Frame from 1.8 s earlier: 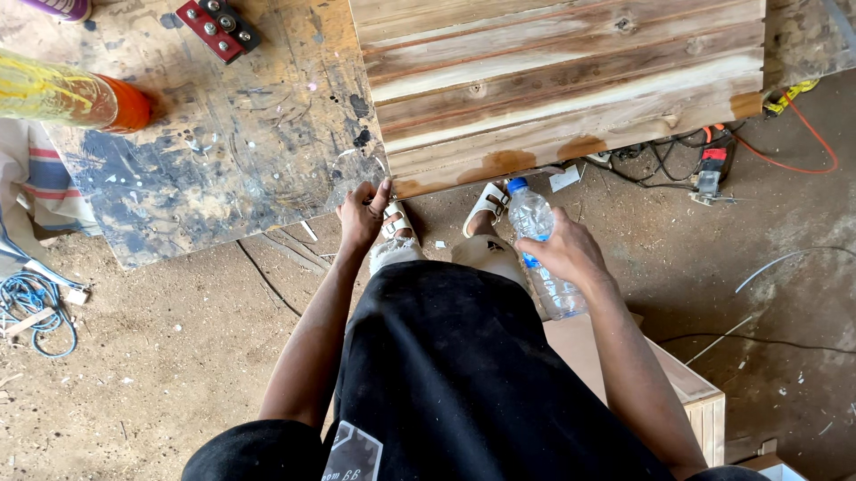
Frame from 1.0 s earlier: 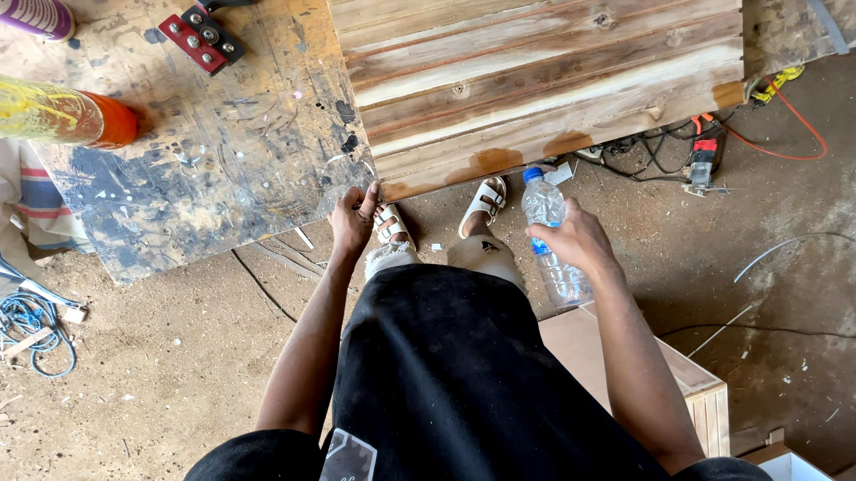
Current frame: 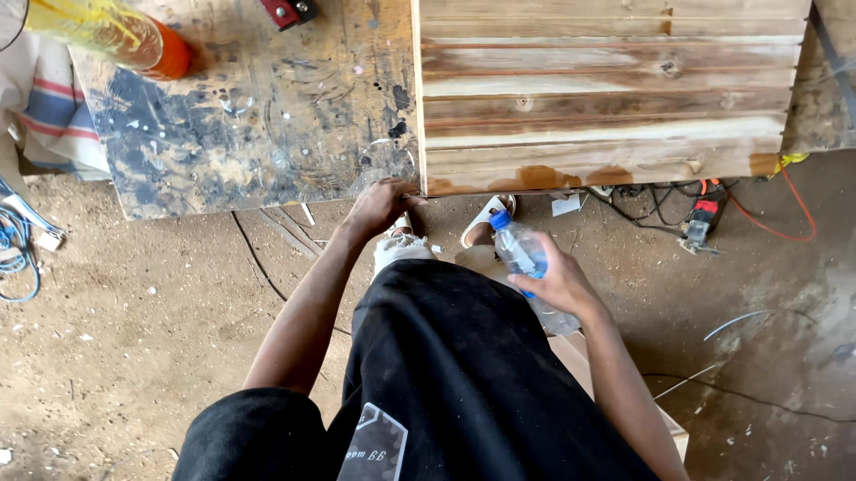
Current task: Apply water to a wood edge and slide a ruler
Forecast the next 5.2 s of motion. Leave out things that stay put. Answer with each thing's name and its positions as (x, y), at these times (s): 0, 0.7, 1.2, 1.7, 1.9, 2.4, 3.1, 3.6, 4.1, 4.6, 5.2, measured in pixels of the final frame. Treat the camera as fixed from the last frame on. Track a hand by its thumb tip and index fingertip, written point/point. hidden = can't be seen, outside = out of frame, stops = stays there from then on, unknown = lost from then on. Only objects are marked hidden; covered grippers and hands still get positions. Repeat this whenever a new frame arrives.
clear plastic water bottle with blue cap: (532, 271) (518, 260) (515, 261) (549, 244) (567, 215) (603, 154) (595, 69) stops
long steel ruler: hidden (496, 193) (496, 193) (496, 193) (496, 193) (496, 193) (444, 163) (403, 139) (458, 170) (469, 151) (478, 215)
left hand: (424, 203)/(417, 196) (428, 195)/(421, 193) (428, 201)/(422, 191) (425, 200)/(420, 195) (426, 197)/(420, 196) (415, 198)/(419, 195) (413, 207)/(407, 204) (454, 253)/(454, 251) (446, 195)/(435, 191) (447, 200)/(426, 191) (463, 209)/(435, 205)
right hand: (508, 280)/(525, 235) (491, 262)/(516, 227) (484, 266)/(507, 230) (516, 263)/(539, 215) (538, 240)/(533, 187) (599, 191)/(573, 142) (606, 115)/(662, 96) (406, 219)/(407, 228) (532, 220)/(498, 180) (545, 189)/(526, 169) (573, 214)/(521, 208)

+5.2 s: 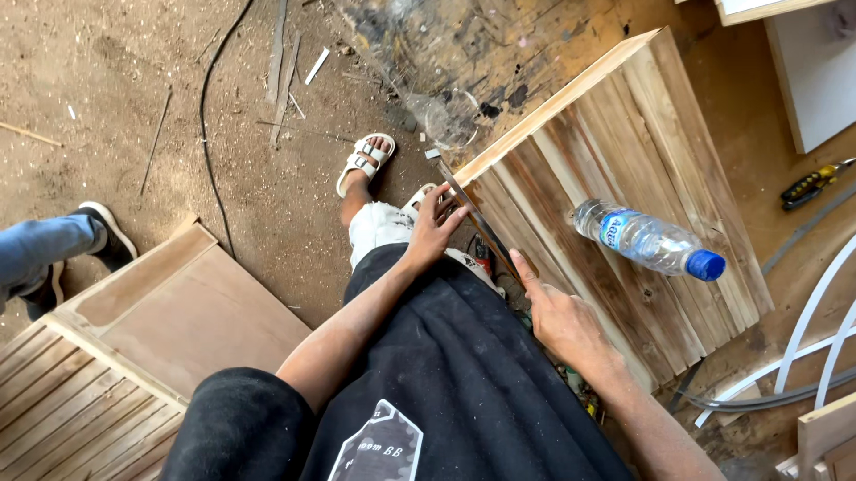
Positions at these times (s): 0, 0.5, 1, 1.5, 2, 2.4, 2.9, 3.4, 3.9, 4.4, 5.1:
long steel ruler: (481, 223) (481, 230) (480, 227) (477, 229) (463, 212) (474, 228) (467, 218) (471, 225) (473, 225) (466, 219) (493, 253)
left hand: (470, 208)/(450, 183) (452, 199)/(445, 188) (460, 203)/(453, 189) (455, 203)/(449, 194) (451, 205)/(448, 199) (449, 209)/(447, 200) (450, 208)/(445, 200) (445, 211)/(440, 193) (448, 211)/(447, 193) (445, 212)/(445, 196) (454, 228)/(450, 205)
right hand: (540, 297)/(516, 254) (535, 302)/(509, 256) (536, 304)/(508, 258) (537, 309)/(508, 259) (502, 271)/(482, 225) (536, 307)/(511, 258) (508, 284)/(497, 243) (516, 300)/(501, 253) (522, 296)/(509, 252) (508, 285)/(495, 243) (512, 291)/(519, 283)

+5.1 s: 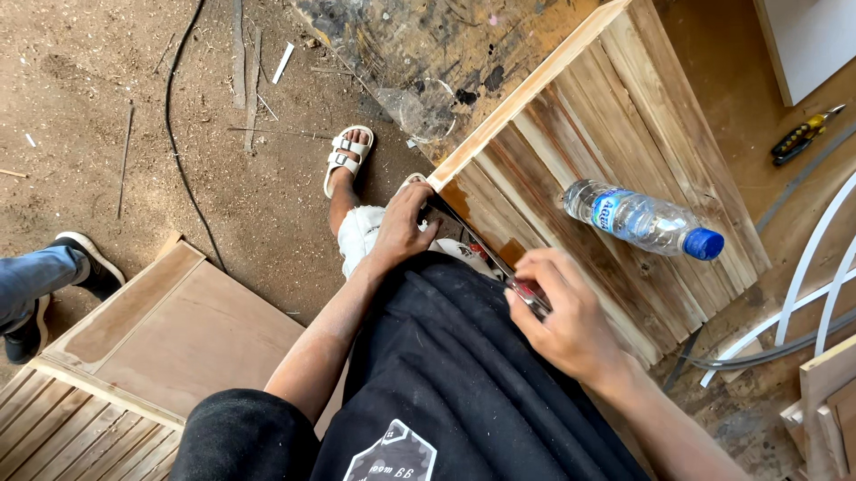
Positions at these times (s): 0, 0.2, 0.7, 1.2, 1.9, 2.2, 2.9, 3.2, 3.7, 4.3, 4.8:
long steel ruler: (484, 249) (479, 240) (486, 255) (484, 262) (492, 258) (494, 280) (484, 261) (496, 268) (499, 270) (483, 252) (509, 281)
left hand: (442, 222)/(435, 200) (444, 216)/(437, 194) (427, 221)/(435, 198) (421, 221)/(429, 208) (434, 214)/(430, 208) (418, 218)/(426, 207) (415, 220)/(430, 205) (429, 210)/(429, 207) (429, 210)/(427, 209) (430, 220)/(423, 211) (423, 216)/(423, 209)
right hand: (507, 291)/(514, 281) (502, 278)/(496, 268) (509, 305)/(520, 305) (502, 309)/(512, 314) (518, 297)/(527, 302) (521, 341)/(528, 348) (505, 308)/(512, 318) (521, 318)/(527, 324) (535, 316)/(540, 326) (505, 292)/(514, 301) (548, 339)/(557, 353)

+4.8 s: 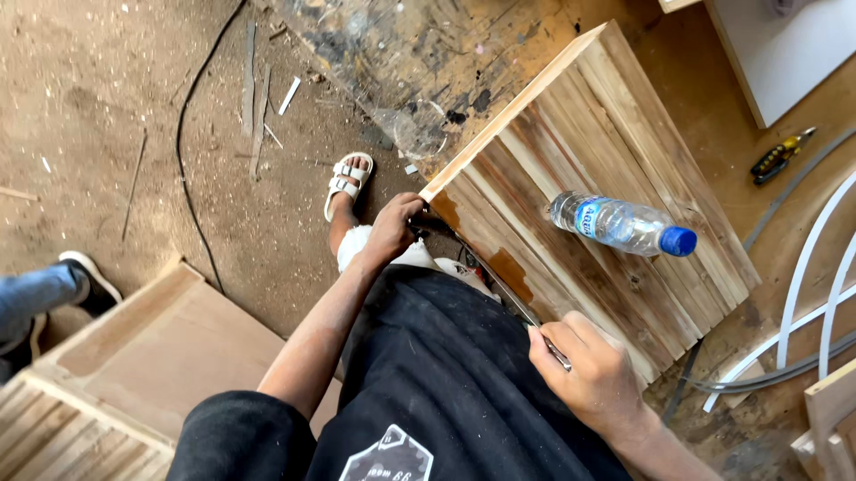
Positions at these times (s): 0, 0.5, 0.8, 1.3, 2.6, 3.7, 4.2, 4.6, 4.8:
long steel ruler: (499, 283) (488, 273) (492, 273) (483, 270) (500, 286) (509, 293) (520, 303) (521, 308) (505, 289)
left hand: (417, 227)/(417, 219) (419, 233)/(418, 220) (432, 228)/(419, 223) (432, 229)/(419, 225) (412, 239)/(413, 228) (424, 219)/(417, 228) (413, 223)/(418, 221) (398, 241)/(425, 220) (396, 240)/(421, 224)
right hand: (534, 331)/(543, 345) (516, 307)/(524, 326) (523, 312)/(526, 324) (514, 300)/(521, 307) (543, 331)/(554, 349) (553, 339)/(559, 357) (563, 353)/(569, 371) (559, 353)/(566, 373) (546, 337)/(554, 355)

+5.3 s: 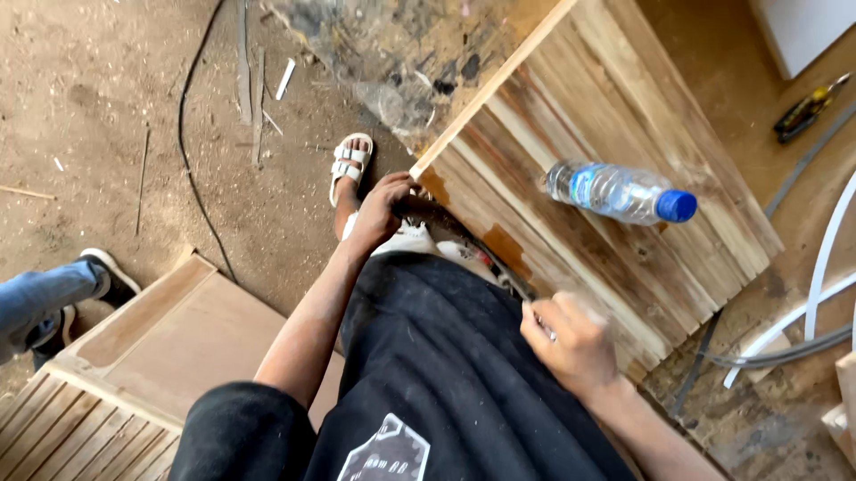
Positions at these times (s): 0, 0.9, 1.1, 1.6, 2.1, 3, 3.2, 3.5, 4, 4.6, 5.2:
long steel ruler: (494, 262) (472, 241) (471, 237) (491, 250) (485, 250) (477, 250) (505, 271) (499, 269) (499, 280) (486, 256) (482, 256)
left hand: (389, 220)/(417, 195) (405, 213)/(431, 212) (406, 212)/(436, 205) (425, 209)/(427, 208) (429, 208)/(431, 210) (428, 214)/(432, 212) (424, 213)/(429, 210) (419, 220)/(428, 215) (419, 220)/(426, 218) (418, 225)/(431, 216) (434, 220)/(436, 218)
right hand: (529, 305)/(534, 319) (504, 296)/(508, 299) (488, 294)/(507, 302) (531, 297)/(525, 278) (509, 312)/(510, 290) (495, 295)/(496, 290) (543, 330)/(546, 322) (527, 331)/(529, 313) (531, 338)/(529, 322) (507, 304)/(511, 301) (518, 306)/(512, 299)

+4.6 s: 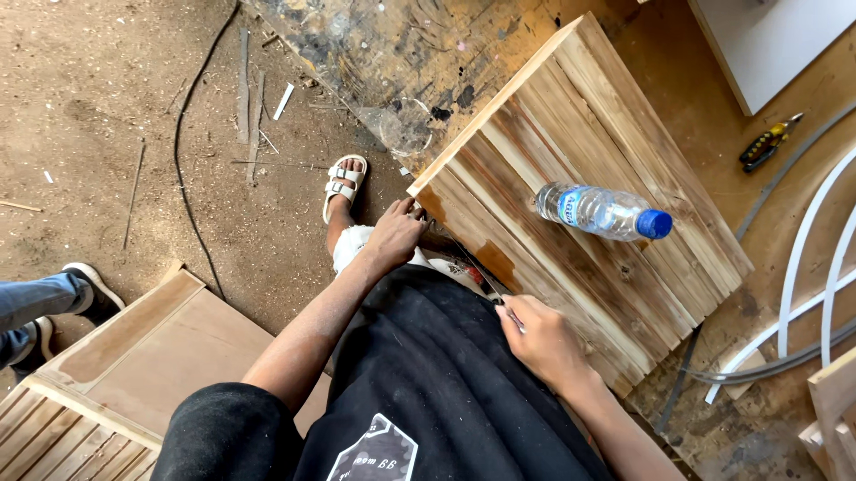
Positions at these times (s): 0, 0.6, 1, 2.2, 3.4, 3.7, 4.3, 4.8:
long steel ruler: (477, 267) (474, 266) (480, 269) (487, 267) (499, 296) (503, 294) (507, 294) (486, 276)
left hand: (411, 238)/(424, 230) (427, 233)/(429, 231) (425, 236)/(428, 243) (437, 242)/(435, 248) (434, 247)/(436, 246) (433, 248)/(438, 245) (434, 245)/(438, 242) (430, 247)/(429, 245)
right hand: (500, 311)/(503, 308) (510, 312)/(505, 306) (513, 325)/(511, 314) (536, 325)/(532, 321) (523, 358)/(522, 345) (532, 353)/(529, 336) (548, 360)/(545, 343) (511, 328)/(507, 319)

